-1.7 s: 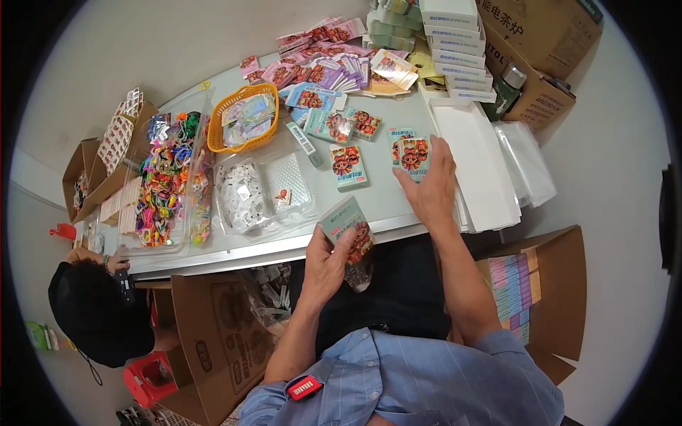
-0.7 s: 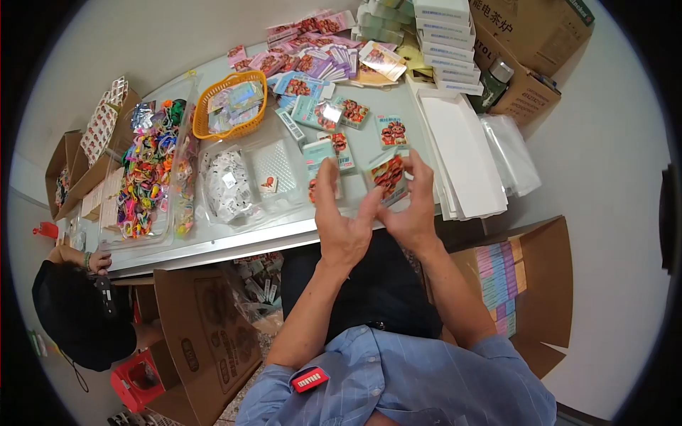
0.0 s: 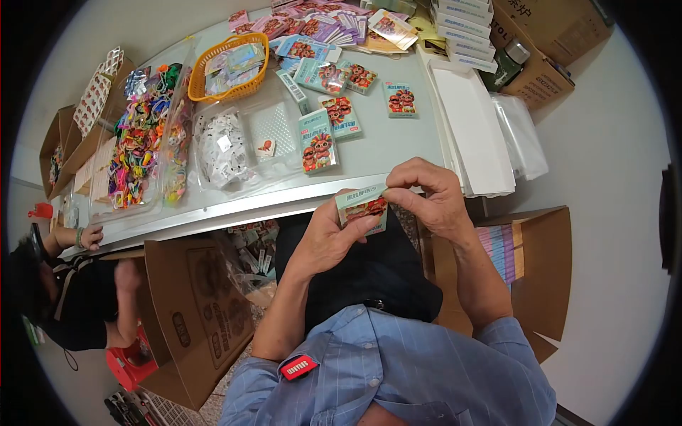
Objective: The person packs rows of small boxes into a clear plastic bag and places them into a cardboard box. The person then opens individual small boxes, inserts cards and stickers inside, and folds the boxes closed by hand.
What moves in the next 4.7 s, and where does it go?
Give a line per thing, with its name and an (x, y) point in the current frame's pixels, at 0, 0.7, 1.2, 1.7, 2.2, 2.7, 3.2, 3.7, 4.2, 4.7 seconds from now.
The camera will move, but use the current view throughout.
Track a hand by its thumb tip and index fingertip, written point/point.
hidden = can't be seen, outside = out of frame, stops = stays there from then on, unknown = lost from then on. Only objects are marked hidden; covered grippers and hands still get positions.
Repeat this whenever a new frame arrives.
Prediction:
teal cartoon box: (317, 142) (317, 142) (317, 142) (317, 142) (317, 142) (317, 142) (314, 143) (253, 204) (225, 209) (213, 185)
teal cartoon box: (362, 209) (355, 209) (349, 212) (351, 216) (414, 84) (398, 87) (408, 88) stops
shiny card: hidden hidden hidden hidden hidden hidden hidden hidden (233, 65) (230, 19)
left hand: (374, 219)/(376, 204) (368, 219)/(363, 200) (361, 214)/(357, 198) (361, 216)/(356, 200) (378, 219)/(370, 202) (359, 233)/(356, 224) (309, 226)/(302, 216) (262, 201)/(271, 192) (229, 203)/(225, 197) (216, 182)/(213, 179)
right hand: (391, 196)/(390, 187) (381, 194)/(379, 196) (373, 192)/(372, 189) (369, 206)/(365, 197) (418, 59)/(413, 62) (387, 101)/(396, 75) (321, 158)/(337, 150) (296, 206)/(285, 190) (240, 65)/(231, 57) (233, 27)/(236, 22)

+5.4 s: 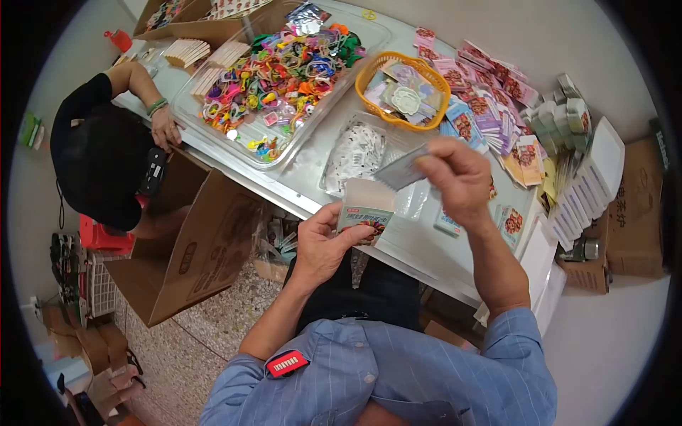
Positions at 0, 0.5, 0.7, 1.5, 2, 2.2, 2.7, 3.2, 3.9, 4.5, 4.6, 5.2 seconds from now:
teal cartoon box: (364, 215) (358, 248) (357, 259) (349, 256) (345, 248) (345, 245) (348, 248) (335, 248) (332, 249) (326, 242) (326, 242) (331, 235)
shiny card: (404, 168) (377, 236) (373, 246) hidden hidden hidden hidden hidden hidden hidden hidden hidden
small red cartoon sticker: (388, 189) (388, 189) (388, 189) (387, 183) (401, 167) (395, 191) hidden hidden hidden hidden hidden hidden
small white packet: hidden hidden hidden hidden hidden hidden hidden hidden (364, 178) (368, 161) (368, 160) (331, 219)
left hand: (364, 229)/(360, 203) (361, 263)/(358, 240) (361, 276)/(360, 254) (349, 271)/(343, 251) (344, 262)/(338, 242) (346, 260)/(339, 240) (347, 264)/(340, 244) (334, 264)/(327, 246) (331, 265)/(325, 247) (327, 260)/(320, 240) (326, 260)/(319, 241) (330, 251)/(322, 232)
right hand: (418, 163)/(418, 158) (394, 237)/(402, 229) (382, 255)/(395, 250) (396, 184)/(394, 181) (412, 167)/(411, 165) (407, 190)/(407, 186) (375, 223)/(373, 210) (366, 185)/(363, 174) (368, 187)/(369, 181) (367, 165)/(372, 164) (367, 164)/(372, 163) (346, 222)/(344, 213)

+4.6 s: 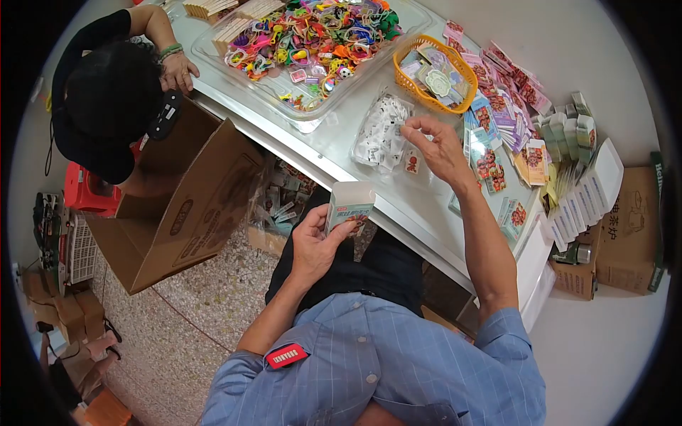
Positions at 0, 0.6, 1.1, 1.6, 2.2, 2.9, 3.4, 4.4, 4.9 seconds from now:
teal cartoon box: (350, 208) (358, 200) (341, 199) (319, 204) (302, 197) (323, 190) (365, 221) (319, 252) (316, 261)
small white packet: (404, 130) (372, 179) hidden hidden hidden hidden hidden hidden hidden
small pink trinket: (297, 76) (297, 76) (297, 76) (297, 76) (282, 79) (334, 156) hidden hidden hidden
left hand: (349, 226)/(343, 206) (357, 216)/(350, 195) (342, 217)/(334, 196) (320, 220)/(311, 201) (304, 213)/(295, 197) (324, 208)/(316, 187) (364, 235)/(360, 211) (318, 265)/(314, 249) (302, 274)/(309, 260)
right hand: (403, 133)/(405, 133) (387, 184)/(388, 174) (334, 61)/(325, 50) (314, 78)/(315, 78) (280, 76)/(281, 69) (331, 159)/(332, 152) (358, 212)/(352, 188) (346, 237)/(341, 230) (323, 260)/(317, 258)

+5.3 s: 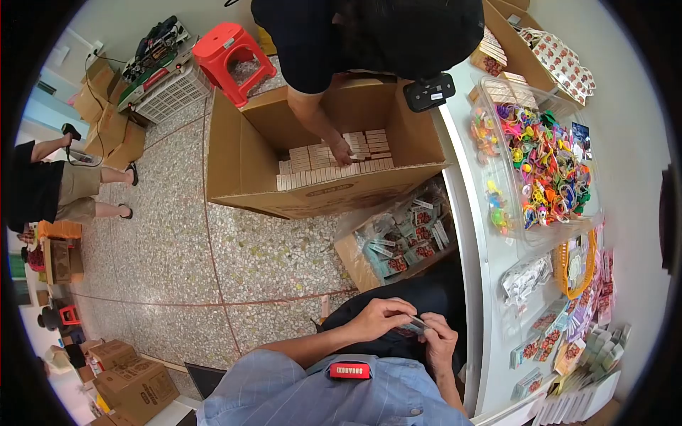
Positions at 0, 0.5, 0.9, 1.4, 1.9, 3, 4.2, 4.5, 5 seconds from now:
teal cartoon box: (413, 325) (408, 323) (410, 323) (409, 323) (409, 322) (503, 357) (536, 386) (538, 392) (538, 392)
left hand: (407, 319)/(413, 313) (409, 320)/(417, 313) (412, 322)/(418, 313) (414, 321)/(419, 316) (410, 324)/(418, 317) (496, 356)/(504, 342) outside (459, 321)/(461, 316) (436, 313)/(433, 309)
right hand: (424, 329)/(422, 322) (433, 319)/(425, 316) (429, 324)/(426, 319) (429, 325)/(426, 319) (421, 333)/(424, 324) (495, 376)/(518, 376) (539, 385)/(553, 387) (536, 371)/(546, 372) (520, 359)/(528, 364)

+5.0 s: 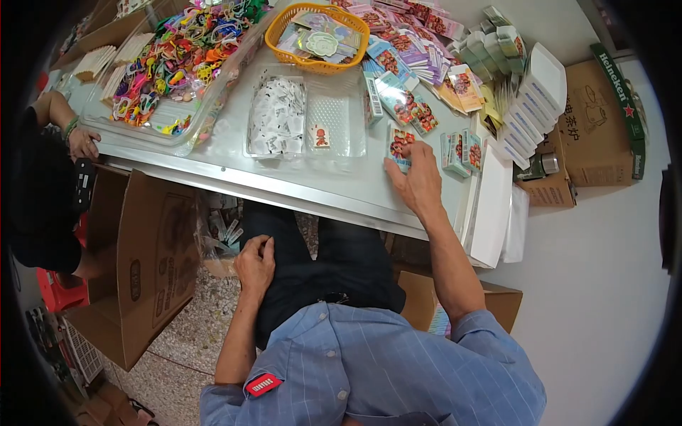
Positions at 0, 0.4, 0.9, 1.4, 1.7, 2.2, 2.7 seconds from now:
teal cartoon box: (400, 147) (406, 151) (377, 202) (343, 233) (319, 234) (293, 229) (306, 213)
left hand: (270, 240)/(267, 239) (271, 240)/(267, 240) (373, 225)/(362, 194) (334, 248)/(335, 228) (316, 248)/(311, 231) (293, 249)/(284, 232) (304, 235)/(293, 216)
right hand: (391, 163)/(408, 153) (396, 167)/(425, 144) (363, 227)/(405, 188) (366, 223)/(361, 219) (363, 189)/(361, 181) (327, 141)/(328, 134) (327, 192)/(328, 181)

